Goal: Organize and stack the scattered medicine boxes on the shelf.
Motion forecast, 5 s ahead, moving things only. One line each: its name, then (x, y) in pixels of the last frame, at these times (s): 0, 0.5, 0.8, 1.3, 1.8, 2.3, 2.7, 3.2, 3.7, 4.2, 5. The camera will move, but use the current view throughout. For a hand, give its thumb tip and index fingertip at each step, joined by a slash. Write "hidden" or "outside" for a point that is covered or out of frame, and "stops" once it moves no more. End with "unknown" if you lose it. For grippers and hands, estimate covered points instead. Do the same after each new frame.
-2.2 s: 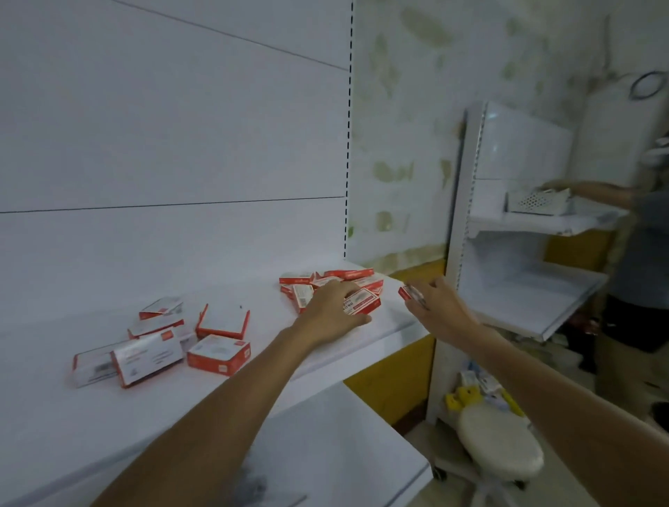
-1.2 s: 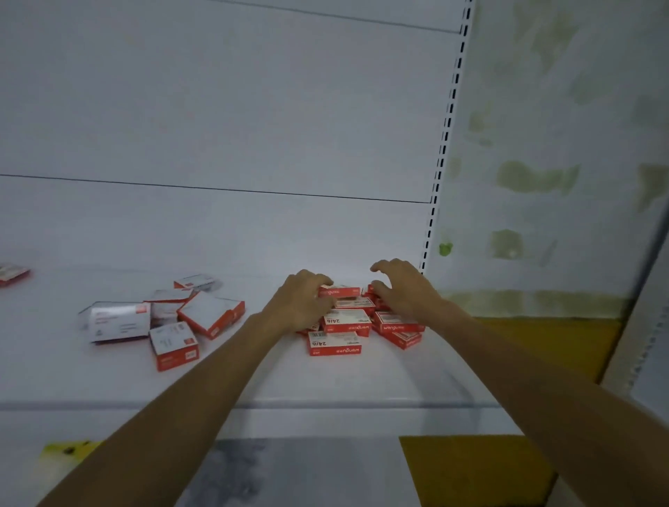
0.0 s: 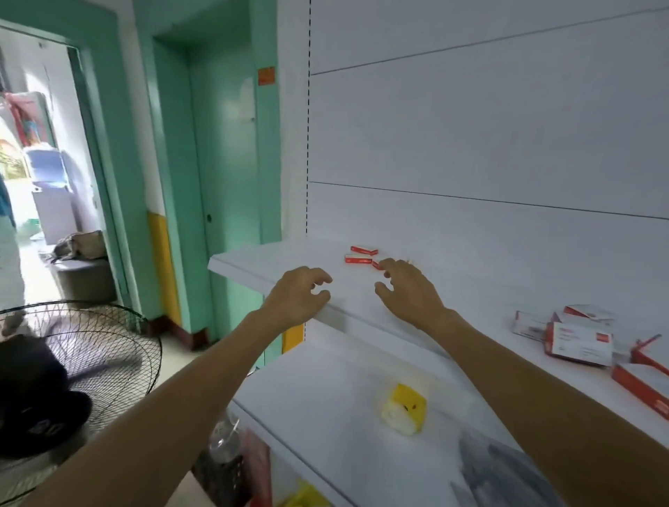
slim red and white box: (359, 259) (359, 259) (359, 259) (359, 257) (342, 244) (427, 266) (667, 363) outside outside outside hidden
slim red and white box: (377, 266) (377, 266) (377, 266) (381, 262) (379, 244) (495, 277) outside outside outside outside hidden
left hand: (327, 289)/(331, 277) (327, 257)/(331, 251) (346, 250)/(345, 245) (358, 261)/(352, 260) (340, 247)/(345, 239) (422, 267)/(435, 256) (646, 353)/(668, 348) outside outside outside (436, 294)/(436, 282)
right hand: (377, 280)/(378, 261) (371, 246)/(376, 233) (368, 250)/(384, 238) (368, 264)/(382, 256) (362, 247)/(389, 238) (480, 279)/(506, 266) outside outside outside outside (479, 281)/(474, 256)

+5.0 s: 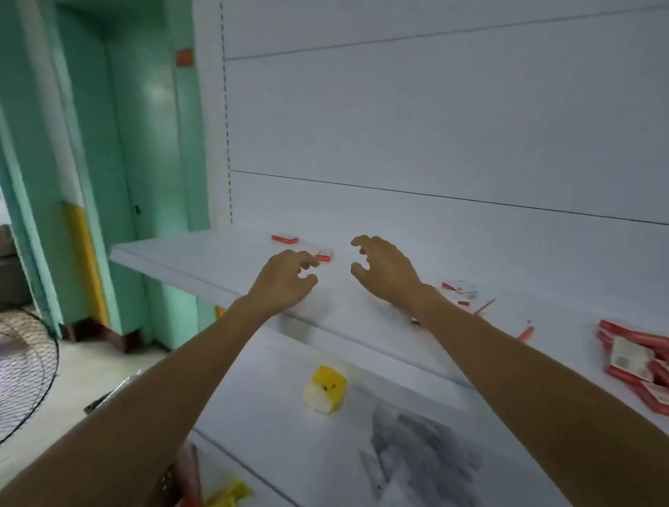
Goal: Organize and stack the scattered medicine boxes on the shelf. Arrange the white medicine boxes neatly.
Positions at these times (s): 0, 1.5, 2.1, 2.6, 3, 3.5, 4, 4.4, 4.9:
slim red and white box: (284, 238) (281, 237) (283, 245) (332, 252) (479, 334) outside outside outside outside
slim red and white box: (324, 255) (324, 254) (320, 257) (383, 264) (615, 387) outside outside outside outside
left hand: (315, 272)/(319, 262) (273, 238)/(282, 230) (278, 243)/(282, 241) (324, 255)/(339, 245) (471, 337)/(500, 323) outside outside outside outside
right hand: (353, 260)/(353, 238) (310, 244)/(326, 243) (310, 252)/(320, 249) (370, 259)/(383, 248) (597, 383)/(612, 358) outside outside outside outside

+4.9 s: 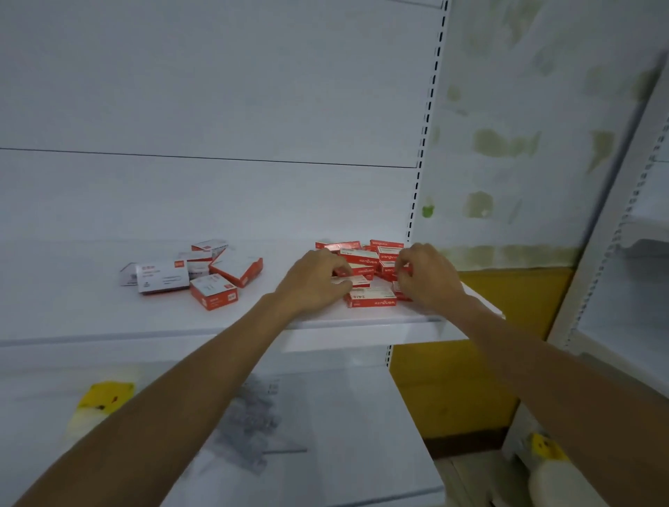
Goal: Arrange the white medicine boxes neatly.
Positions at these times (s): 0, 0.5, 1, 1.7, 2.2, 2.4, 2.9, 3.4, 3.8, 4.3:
white and red paper clip box: (209, 247) (209, 247) (209, 247) (186, 242) (174, 229) (173, 247) (167, 242) stops
left hand: (355, 277)/(355, 267) (194, 263)/(199, 254) (149, 237)/(156, 232) (177, 240)/(177, 233) (166, 233)/(160, 222) (166, 256)/(170, 240) (157, 245)/(161, 235) (165, 249)/(166, 235) (165, 249)/(164, 233) (155, 244)/(160, 233)
right hand: (401, 264)/(399, 266) (261, 238)/(258, 224) (215, 223)/(215, 211) (189, 228)/(194, 243) (184, 226)/(188, 219) (189, 250)/(185, 245) (179, 248)/(187, 238) (177, 248)/(187, 241) (176, 247)/(189, 237) (193, 245)/(193, 238)

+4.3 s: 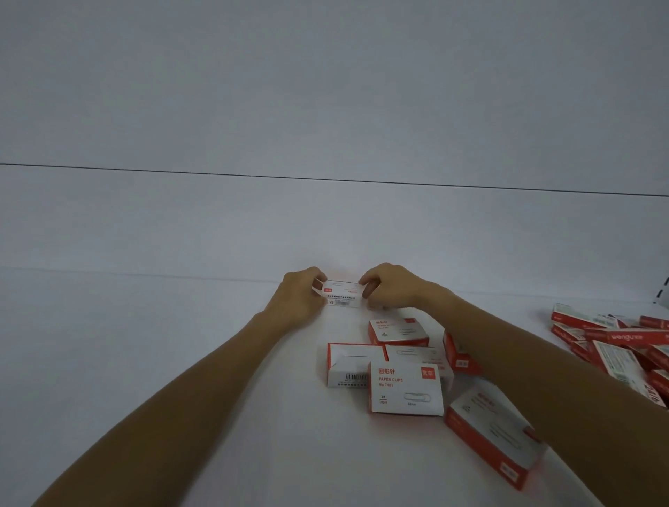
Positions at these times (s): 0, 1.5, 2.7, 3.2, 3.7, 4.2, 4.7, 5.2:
white and red paper clip box: (397, 331) (397, 331) (400, 333) (405, 320) (390, 313) (385, 304) (386, 292) (380, 287)
left hand: (321, 294)/(323, 278) (330, 299)/(330, 285) (358, 320)/(359, 321) (364, 337)/(362, 322) (369, 327)/(369, 304) (370, 324)/(373, 293) (368, 318)/(369, 292) (372, 315)/(368, 288)
right hand: (370, 300)/(361, 286) (345, 303)/(345, 287) (377, 336)/(357, 324) (415, 298)/(417, 304) (401, 318)/(395, 298) (395, 312)/(396, 298) (394, 299)/(399, 284) (388, 292)/(394, 281)

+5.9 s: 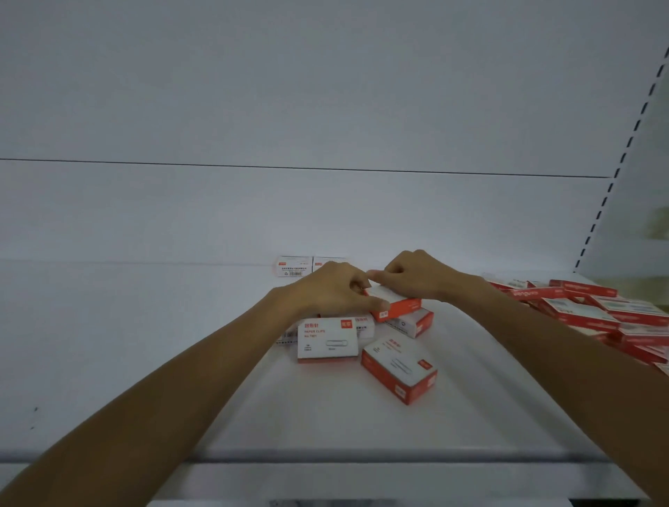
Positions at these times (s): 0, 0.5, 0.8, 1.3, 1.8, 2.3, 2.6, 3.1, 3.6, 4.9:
white and red paper clip box: (394, 301) (350, 272) (314, 265) (274, 254) (283, 268) (270, 265) (276, 288) (289, 277) (289, 277) hidden
white and red paper clip box: (289, 335) (289, 335) (289, 335) (289, 335) (289, 335) (289, 335) (289, 335) (289, 335) (289, 335) (251, 305)
left hand: (391, 302)/(375, 295) (342, 281)/(338, 259) (306, 289)/(298, 262) (287, 270)/(256, 231) (280, 270)/(263, 241) (260, 257)/(266, 261) (267, 292)/(251, 277) (276, 302)/(275, 272) (279, 300)/(283, 278) (255, 311)/(232, 281)
right hand: (365, 270)/(395, 291) (339, 260)/(343, 266) (308, 283)/(305, 251) (269, 256)/(275, 241) (266, 249)/(278, 254) (280, 270)/(272, 247) (287, 297)/(290, 284) (301, 282)/(305, 273) (303, 282)/(312, 279) (251, 333)/(234, 299)

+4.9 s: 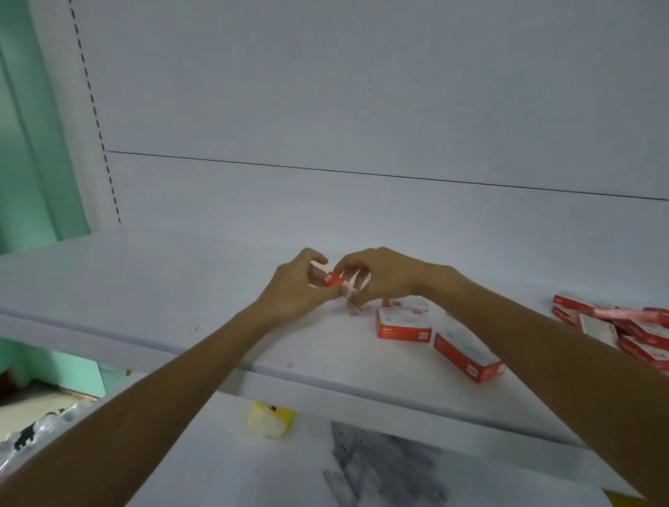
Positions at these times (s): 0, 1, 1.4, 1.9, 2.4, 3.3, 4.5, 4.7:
white and red paper clip box: (343, 283) (414, 279) (412, 281) (403, 273) (405, 273) hidden hidden hidden
white and red paper clip box: (406, 304) (406, 304) (406, 304) (406, 304) (406, 302) (375, 270) (368, 280) (367, 280)
left hand: (349, 286)/(331, 261) (374, 293)/(373, 282) (377, 290)/(376, 286) (373, 289)/(373, 287) (394, 297)/(389, 290) (362, 272)/(364, 255) (350, 291)/(353, 284) (350, 291)/(352, 285)
right hand: (342, 305)/(330, 277) (412, 282)/(425, 264) (412, 285)/(425, 277) (406, 276)/(420, 271) (417, 299)/(409, 292) (390, 272)/(388, 269) (379, 286)/(382, 277) (377, 284)/(382, 276)

